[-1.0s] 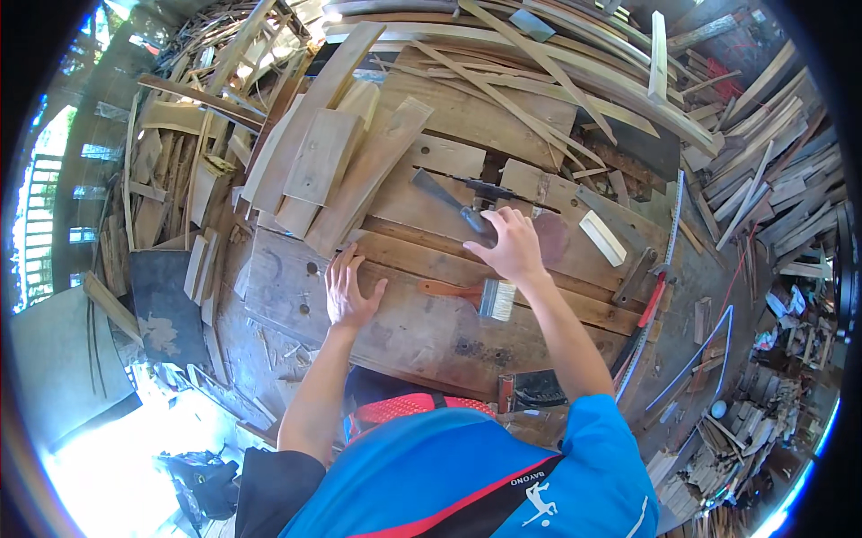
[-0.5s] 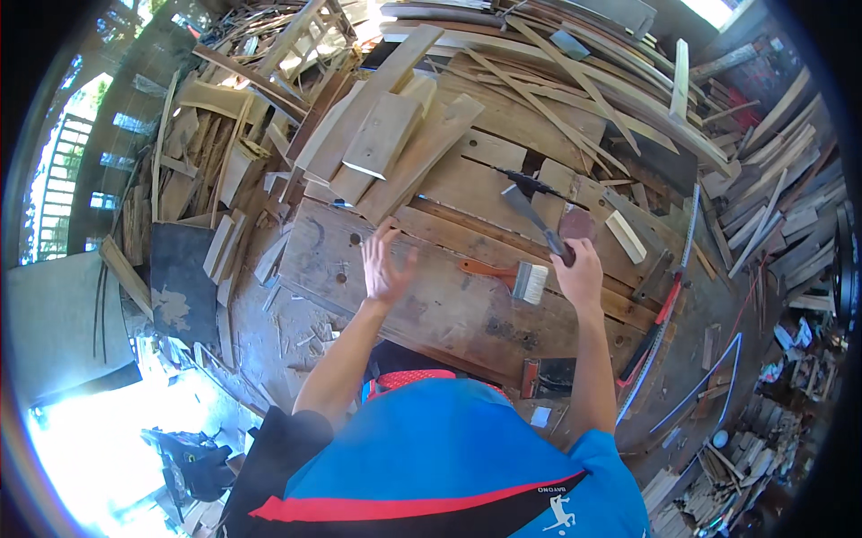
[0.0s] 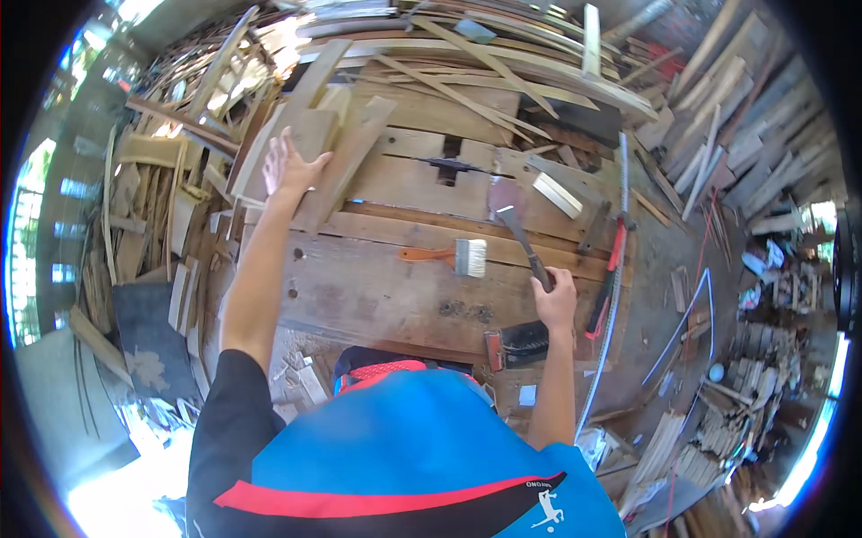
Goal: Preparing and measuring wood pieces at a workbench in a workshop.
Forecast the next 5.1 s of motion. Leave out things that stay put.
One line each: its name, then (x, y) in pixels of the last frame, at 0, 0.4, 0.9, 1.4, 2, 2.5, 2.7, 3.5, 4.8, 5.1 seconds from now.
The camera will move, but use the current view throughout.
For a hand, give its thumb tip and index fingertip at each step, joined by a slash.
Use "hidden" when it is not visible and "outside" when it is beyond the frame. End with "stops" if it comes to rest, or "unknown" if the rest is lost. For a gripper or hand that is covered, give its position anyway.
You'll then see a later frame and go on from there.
short rectangular wooden block: (311, 140) (311, 140) (311, 140) (311, 140) (295, 149) (324, 146) (377, 259) (385, 305) (368, 301) (373, 304)
paintbrush with orange handle: (453, 256) (453, 256) (453, 256) (453, 256) (453, 256) (453, 256) (453, 256) (446, 226) (464, 226) (464, 226)
left hand: (330, 155)/(285, 128) (375, 193)/(340, 159) (372, 234)/(432, 224) (476, 269)/(463, 204) (307, 165)/(260, 152) (334, 171)/(303, 119) (369, 289)/(372, 227) (374, 334)/(381, 276) (339, 320)/(343, 272) (337, 322)/(341, 273)
right hand: (537, 280)/(547, 272) (533, 275)/(544, 262) (378, 325)/(401, 261) (462, 241)/(423, 216) (430, 271)/(426, 249) (465, 313)/(468, 298) (458, 305)/(461, 283) (457, 233)/(456, 224) (383, 328)/(384, 292) (447, 288)/(459, 270)

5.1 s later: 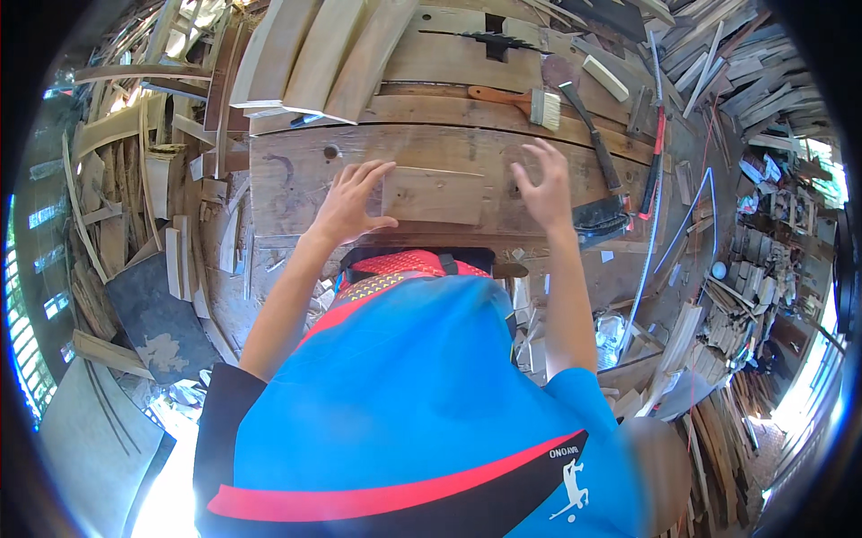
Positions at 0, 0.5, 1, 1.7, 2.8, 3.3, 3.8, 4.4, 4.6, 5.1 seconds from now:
wide chisel with wooden handle: (593, 130) (593, 130) (591, 128) (514, 215) (514, 199) (493, 235) (474, 230) (454, 229) stops
short rectangular wooden block: (434, 195) (440, 191) (434, 189) (436, 189) (442, 170) (431, 187) stops
left hand: (392, 223)/(393, 164) (403, 219)/(393, 155) (398, 199)/(377, 182) (401, 198)/(394, 173) (395, 180)/(389, 152) (383, 225)/(375, 200) (381, 217)/(377, 206) (383, 213)/(380, 202) (384, 212)/(381, 194) (384, 216)/(381, 194)
right hand: (517, 167)/(527, 148) (595, 133)/(602, 126) (589, 135)/(596, 133) (525, 230)/(535, 217) (503, 192)/(501, 182) (483, 232)/(484, 217) (475, 248)/(477, 223) (464, 257)/(465, 222) stops

